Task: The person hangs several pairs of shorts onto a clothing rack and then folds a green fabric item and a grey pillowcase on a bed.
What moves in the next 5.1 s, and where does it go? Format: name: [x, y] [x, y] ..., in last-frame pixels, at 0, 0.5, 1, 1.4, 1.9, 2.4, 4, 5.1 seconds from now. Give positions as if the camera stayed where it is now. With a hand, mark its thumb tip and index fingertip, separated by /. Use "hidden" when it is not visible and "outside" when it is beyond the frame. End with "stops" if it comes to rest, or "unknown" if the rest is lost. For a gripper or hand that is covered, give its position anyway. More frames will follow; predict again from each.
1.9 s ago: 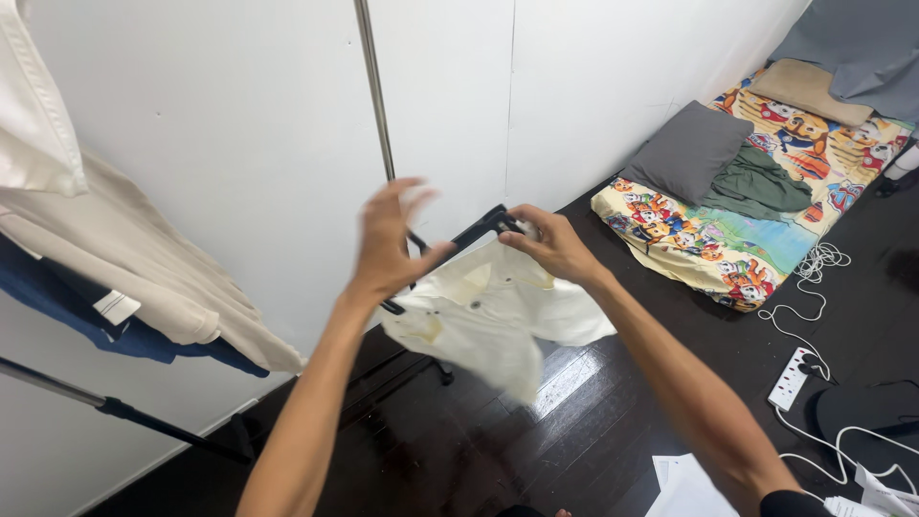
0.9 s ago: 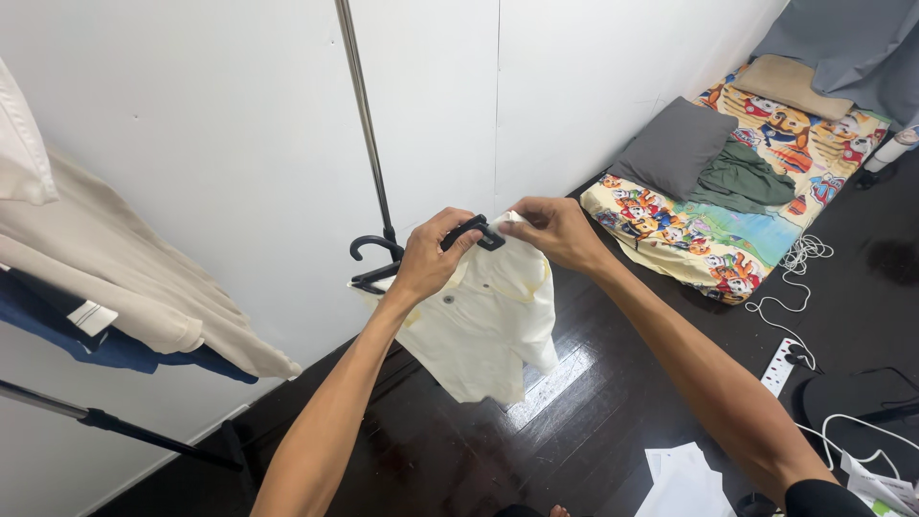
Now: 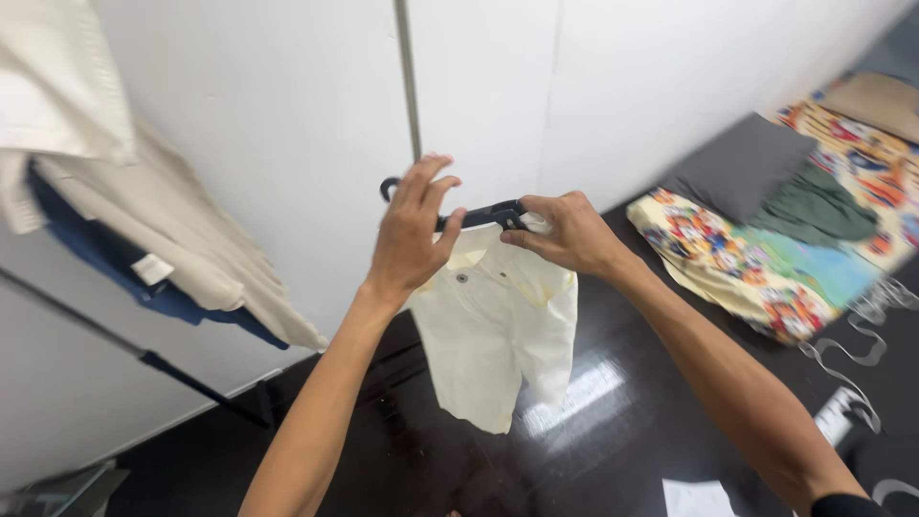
white shorts with orange tag: [491, 323] [370, 273] [213, 206] [112, 116] stops
curved black clip hanger: [467, 220] [243, 63] outside outside stops
plain white shorts: [57, 86] [57, 86] outside hidden outside outside outside [439, 219]
left hand: [463, 215]/[453, 184] [169, 90]/[69, 11] [103, 37]/outside outside outside outside outside [438, 149]/[451, 154]
right hand: [504, 237]/[522, 226] [294, 97]/[328, 104] [170, 15]/[204, 18] [88, 29]/outside [69, 70]/[134, 60] outside/[15, 21] outside [462, 271]/[496, 212]

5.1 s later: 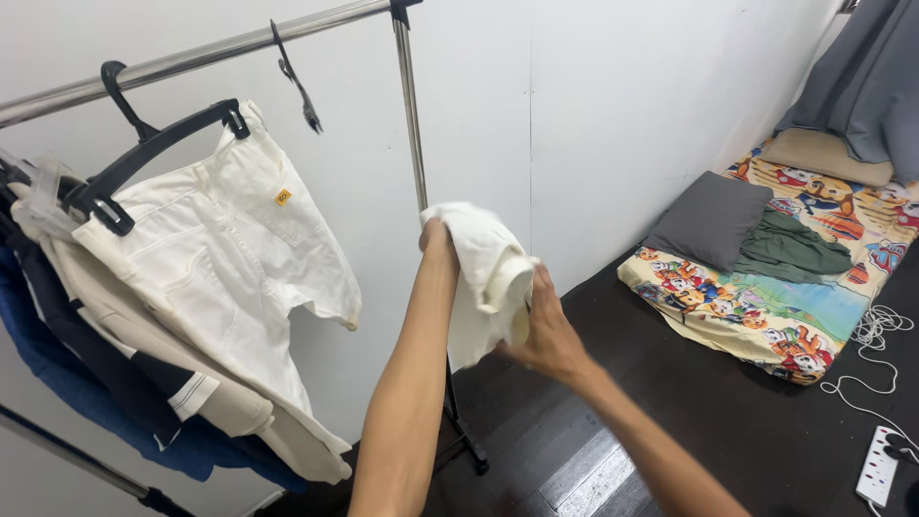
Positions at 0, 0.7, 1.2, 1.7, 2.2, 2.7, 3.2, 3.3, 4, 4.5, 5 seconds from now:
plain white shorts: [485, 280] [510, 309] [477, 352] [439, 321] [459, 310] [380, 350] [373, 367] [375, 366] [375, 348] [396, 326] [406, 335]
black hanger with metal clips: [297, 83] [297, 83] [297, 83] [297, 83] [297, 83] [342, 70] [337, 72] [340, 78] [361, 102] [422, 196] [430, 204]
left hand: [456, 214]/[468, 216] [423, 255]/[380, 209] [409, 230]/[412, 228] [379, 277]/[373, 275] [373, 265]/[382, 270] [374, 255]/[365, 260] [354, 276]/[344, 273] [351, 277]/[343, 275] [321, 238]/[317, 235] [357, 202]/[357, 199] [384, 225]/[380, 206]
right hand: [510, 327]/[534, 266] [467, 263]/[461, 249] [494, 271]/[464, 241] [450, 263]/[457, 256] [436, 246]/[460, 235] [369, 73]/[403, 64] [361, 68]/[368, 76] [364, 73]/[372, 80] [405, 103]/[408, 114] [460, 209]/[453, 214] [462, 215]/[462, 219]

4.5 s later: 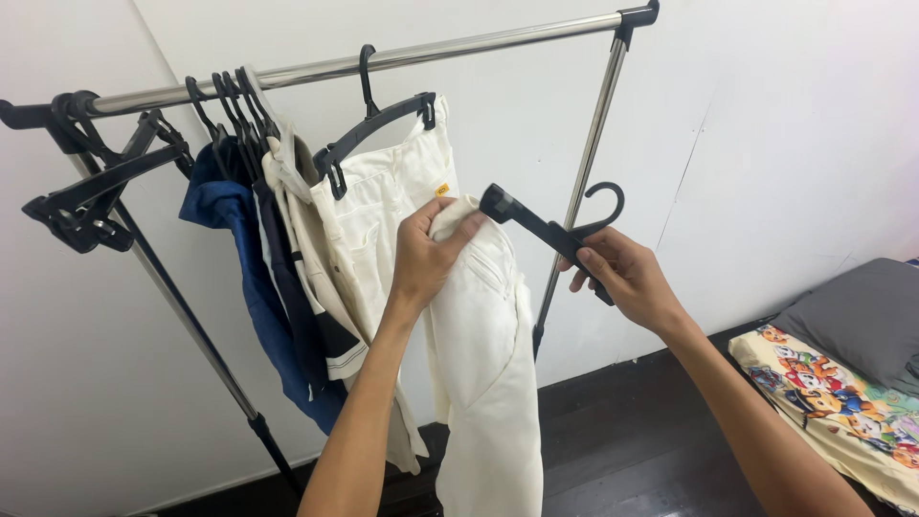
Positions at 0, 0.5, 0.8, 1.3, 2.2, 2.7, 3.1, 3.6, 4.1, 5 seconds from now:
plain white shorts: [485, 359] [492, 372] [490, 382] [483, 400] [515, 397] [500, 400] [496, 387] [488, 397] [481, 398] [492, 394]
black hanger with metal clips: [560, 238] [560, 244] [543, 255] [549, 313] [566, 313] [562, 325] [546, 333] [539, 327] [566, 310] [560, 300]
left hand: [480, 221]/[478, 215] [501, 251]/[499, 228] [488, 239]/[485, 228] [513, 266]/[511, 260] [523, 274]/[523, 273] [519, 268]/[521, 261] [515, 279]/[517, 275] [510, 269]/[512, 267] [514, 287]/[505, 273] [506, 287]/[507, 282]
right hand: [580, 251]/[569, 253] [577, 256]/[574, 259] [564, 266]/[572, 263] [524, 268]/[523, 247] [530, 271]/[538, 259] [526, 277]/[538, 270] [534, 286]/[534, 280] [526, 295]/[528, 274] [552, 270]/[546, 282] [533, 297]/[543, 290]

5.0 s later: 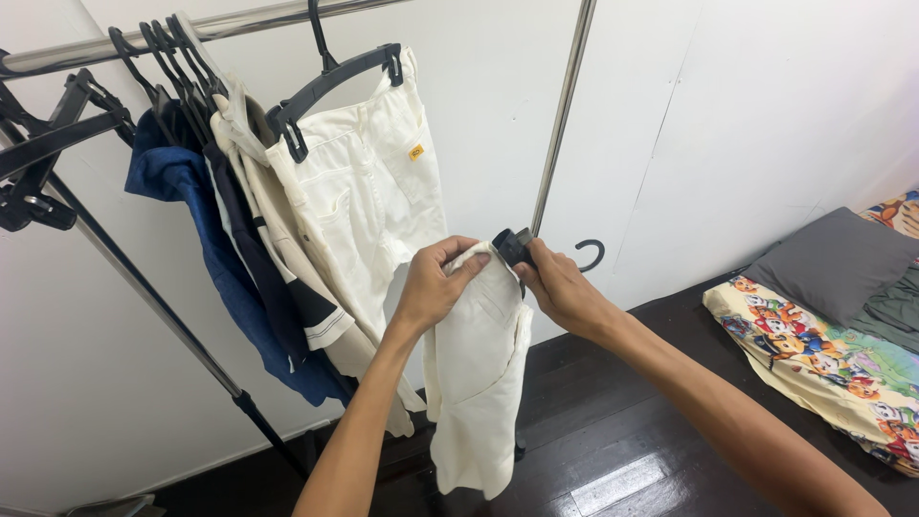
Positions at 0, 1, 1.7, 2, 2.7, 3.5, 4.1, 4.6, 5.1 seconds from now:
plain white shorts: [477, 366] [474, 362] [476, 368] [467, 368] [478, 377] [464, 337] [460, 344] [491, 319] [528, 348]
black hanger with metal clips: [543, 267] [537, 270] [526, 276] [523, 280] [522, 283] [520, 240] [460, 234] [473, 239] [474, 284]
left hand: [487, 257]/[488, 253] [478, 237]/[476, 239] [483, 270]/[478, 251] [478, 268]/[475, 250] [470, 274]/[470, 253] [434, 236]/[427, 215] [387, 243]/[378, 227] [402, 266]/[394, 252] [464, 274]/[460, 255]
right hand: [516, 267]/[527, 259] [504, 272]/[510, 260] [492, 277]/[498, 265] [501, 246]/[482, 249] [490, 268]/[480, 251] [503, 282]/[485, 294] [529, 269]/[523, 264] [538, 241]/[537, 247] [517, 266]/[518, 264]

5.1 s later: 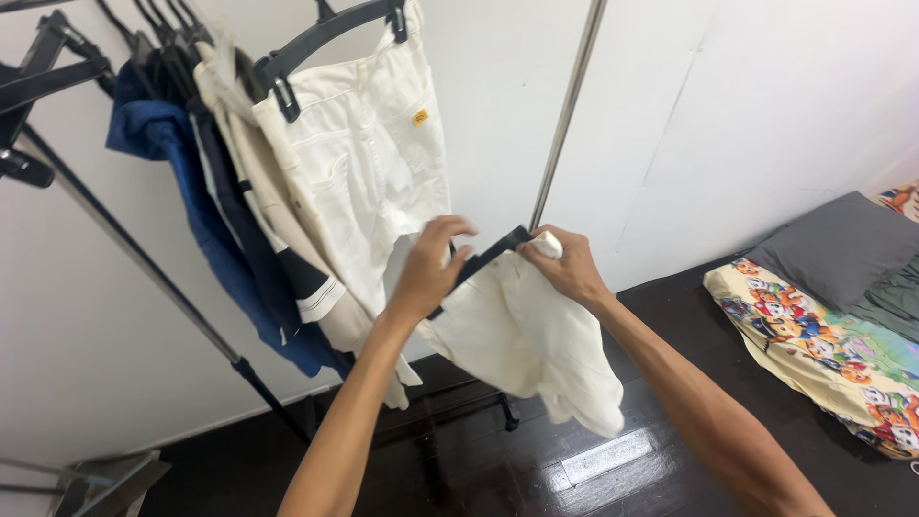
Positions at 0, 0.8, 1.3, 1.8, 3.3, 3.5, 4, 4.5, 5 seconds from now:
plain white shorts: [531, 330] [511, 358] [508, 360] [519, 345] [518, 352] [521, 355] [521, 373] [507, 369] [521, 372]
black hanger with metal clips: [478, 263] [453, 294] [451, 303] [453, 297] [460, 306] [460, 302] [463, 302] [463, 313] [463, 313]
left hand: [468, 253]/[465, 232] [496, 260]/[491, 250] [483, 254]/[485, 258] [488, 282]/[482, 257] [507, 299]/[486, 282] [504, 297]/[486, 279] [496, 286]/[485, 274] [493, 290]/[478, 279] [497, 298]/[483, 285]
right hand: [523, 246]/[524, 244] [502, 266]/[508, 265] [505, 260]/[516, 261] [519, 283]/[517, 279] [520, 272]/[523, 272] [525, 271]/[525, 270] [515, 292]/[509, 285] [510, 292]/[503, 282] [521, 297]/[522, 291]

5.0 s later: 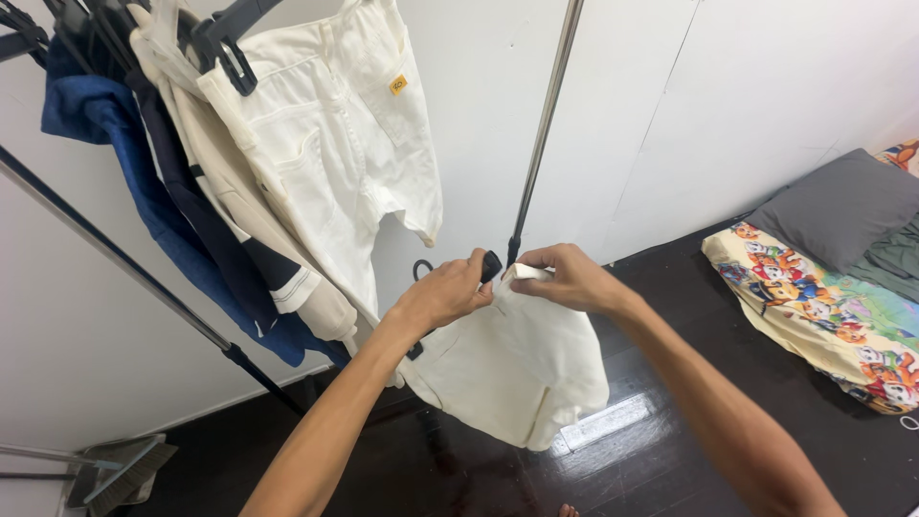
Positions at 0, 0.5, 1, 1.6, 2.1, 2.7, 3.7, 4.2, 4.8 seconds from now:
plain white shorts: [514, 362] [503, 357] [503, 386] [492, 375] [494, 365] [494, 360] [524, 354] [502, 378] [513, 375]
black hanger with metal clips: [452, 302] [452, 309] [441, 317] [446, 345] [450, 325] [454, 319] [471, 324] [461, 343] [465, 345]
left hand: [489, 285]/[473, 271] [489, 300]/[477, 279] [476, 303]/[462, 287] [480, 312]/[473, 293] [483, 304]/[478, 286] [486, 303]/[486, 284] [506, 295]/[509, 285] [503, 310]/[503, 305] [503, 308]/[497, 314]
right hand: [514, 283]/[515, 276] [514, 291]/[521, 281] [502, 296]/[510, 287] [512, 289]/[516, 285] [517, 280]/[519, 282] [513, 291]/[513, 275] [527, 290]/[528, 291] [528, 301]/[527, 295] [519, 281]/[517, 286]

